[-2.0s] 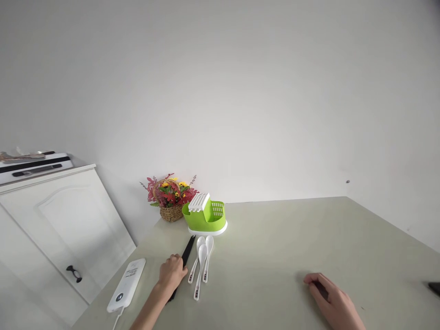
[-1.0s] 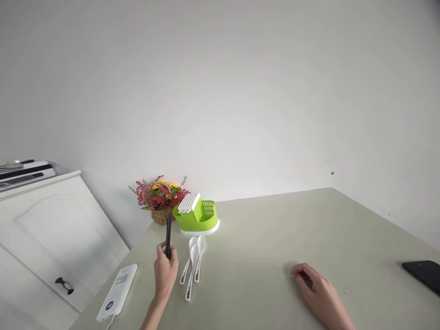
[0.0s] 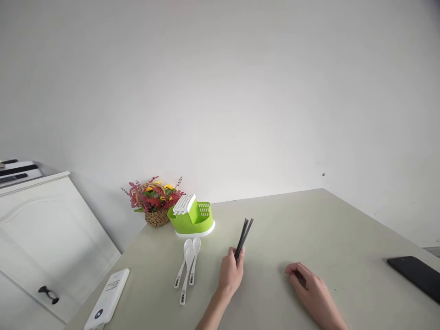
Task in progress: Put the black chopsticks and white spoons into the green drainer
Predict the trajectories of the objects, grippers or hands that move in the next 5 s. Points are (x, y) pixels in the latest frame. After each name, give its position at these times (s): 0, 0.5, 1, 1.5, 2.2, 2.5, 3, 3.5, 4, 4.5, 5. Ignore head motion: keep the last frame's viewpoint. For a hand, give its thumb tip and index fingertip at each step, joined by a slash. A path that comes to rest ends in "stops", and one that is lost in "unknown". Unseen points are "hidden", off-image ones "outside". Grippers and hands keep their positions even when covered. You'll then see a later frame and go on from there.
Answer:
green drainer: (192, 218) (192, 218) (192, 218) (192, 218) (192, 218) (192, 218) (192, 218) (192, 218) (196, 218) (250, 216) (259, 219)
pair of black chopsticks: (237, 254) (238, 264) (250, 269) stops
pair of black chopsticks: (236, 253) (235, 264) (234, 278) stops
pair of black chopsticks: (239, 254) (237, 265) (245, 288) stops
white spoon: (195, 258) (195, 258) (195, 258) (195, 254) (218, 245) (266, 251) (289, 262) (289, 282) stops
white spoon: (187, 272) (187, 272) (187, 272) (189, 259) (214, 246) (262, 252) (283, 263) (281, 280) stops
white spoon: (183, 262) (183, 262) (183, 262) (186, 251) (213, 248) (262, 253) (282, 262) (277, 285) stops
left hand: (242, 250)/(241, 258) (231, 295)/(236, 261) (230, 262)/(223, 259) (193, 262)/(183, 268) (214, 257)/(215, 261) (262, 263)/(262, 266) (281, 278)/(283, 275) (240, 230)/(234, 224) (194, 212)/(192, 204) (257, 211)/(255, 201) (236, 242)/(237, 243)
right hand: (291, 274)/(288, 277) (292, 275)/(288, 277) (291, 275)/(288, 278) (290, 276)/(288, 278) (290, 276)/(288, 278) (292, 269)/(288, 267) (292, 262)/(290, 250) (294, 266)/(292, 253) (296, 266)/(297, 254) stops

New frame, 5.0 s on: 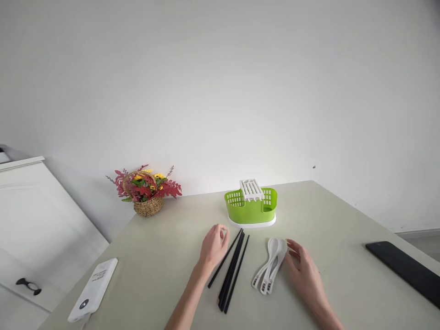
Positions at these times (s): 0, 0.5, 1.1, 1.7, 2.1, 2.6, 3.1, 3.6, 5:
pair of black chopsticks: (230, 270) (226, 260) (216, 262) (205, 264) (206, 261) (201, 258) (207, 249) (215, 240) (212, 236)
left hand: (228, 231)/(228, 232) (227, 259)/(224, 260) (214, 262)/(212, 268) (205, 262)/(198, 265) (207, 260)/(199, 265) (201, 260)/(200, 263) unknown
right hand: (286, 252)/(286, 242) (285, 227)/(283, 212) (276, 225)/(266, 214) (296, 249)/(290, 230) (289, 253)/(283, 236) (295, 267)/(286, 248) (270, 267)/(261, 252) (216, 227)/(215, 222) (203, 218)/(206, 226)

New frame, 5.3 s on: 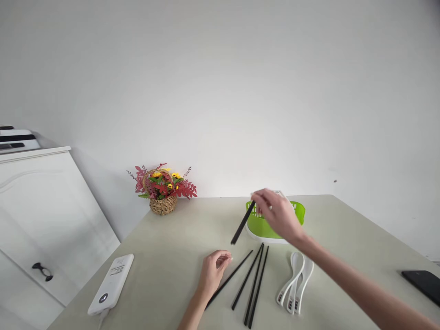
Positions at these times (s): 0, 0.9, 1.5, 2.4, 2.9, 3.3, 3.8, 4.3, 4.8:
pair of black chopsticks: (244, 221) (259, 199) stops
pair of black chopsticks: (239, 278) (239, 278) (239, 278) (245, 272) (240, 264) (243, 243) (252, 252) (246, 252) (247, 251)
left hand: (233, 257)/(234, 259) (229, 253)/(231, 259) (227, 278)/(227, 277) (240, 276)/(241, 278) (240, 267)/(244, 274) (251, 257)/(251, 260) (252, 264)/(253, 260) (252, 268)/(253, 265) (252, 268)/(254, 270)
right hand: (255, 197)/(251, 203) (259, 178)/(260, 183) (301, 212)/(295, 211) (334, 282)/(328, 281) (336, 282)/(330, 281) (337, 282)/(329, 278) (254, 246)/(250, 245) (243, 246)/(248, 256) (246, 226)/(250, 235)

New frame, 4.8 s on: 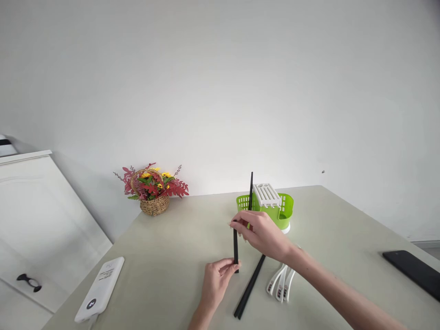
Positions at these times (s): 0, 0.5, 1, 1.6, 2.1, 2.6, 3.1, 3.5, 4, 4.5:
pair of black chopsticks: (236, 247) (251, 180) (250, 198) (251, 193) stops
pair of black chopsticks: (250, 286) (250, 286) (250, 286) (250, 286) (253, 279) (255, 270) (244, 269) (248, 254) (251, 260) (234, 236)
left hand: (241, 263)/(244, 264) (243, 269)/(245, 277) (243, 269)/(247, 278) (244, 269)/(245, 276) (251, 290)/(247, 280) (248, 280)/(250, 279) (240, 274)/(244, 277) (254, 256)/(252, 259) (259, 263)/(258, 264) (231, 230)/(231, 233)
right hand: (231, 222)/(236, 231) (258, 155)/(261, 164) (244, 176)/(247, 183) (248, 190)/(245, 186) (297, 247)/(292, 240) (323, 269)/(321, 262) (325, 268)/(323, 263) (312, 277)/(308, 274) unknown

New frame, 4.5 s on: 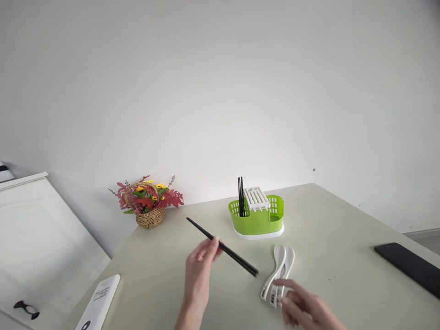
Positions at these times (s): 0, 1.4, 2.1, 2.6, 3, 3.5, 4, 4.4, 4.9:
pair of black chopsticks: (221, 246) (238, 198) stops
white spoon: (286, 272) (286, 272) (286, 272) (293, 282) (307, 278) (265, 212) (239, 207) (242, 218) (240, 213)
left hand: (218, 239)/(220, 242) (224, 197)/(221, 196) (224, 254)/(229, 265) (234, 264)/(238, 279) stops
right hand: (283, 295)/(271, 288) (312, 270)/(308, 268) (304, 265)/(303, 266) (293, 254)/(294, 260) (305, 250)/(301, 252) (284, 202)/(287, 205) (246, 205)/(245, 206) (251, 216)/(246, 216) (296, 244)/(294, 231)

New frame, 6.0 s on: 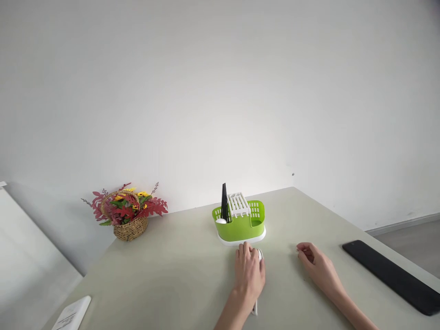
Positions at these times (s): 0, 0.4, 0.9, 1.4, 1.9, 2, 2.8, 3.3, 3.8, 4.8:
white spoon: (258, 257) (237, 274) (200, 203) (215, 215) (217, 219) stops
white spoon: (256, 301) (256, 301) (256, 301) (256, 301) (256, 301) (256, 301) (258, 279) (279, 254) (215, 205) (212, 216)
left hand: (260, 260)/(261, 261) (242, 249)/(238, 259) (197, 195)/(191, 191) (218, 213)/(215, 206) (220, 220)/(222, 214) (217, 220)/(220, 214) (265, 271)/(253, 252) (277, 259)/(276, 237) (214, 203)/(211, 193) (205, 213)/(209, 211)

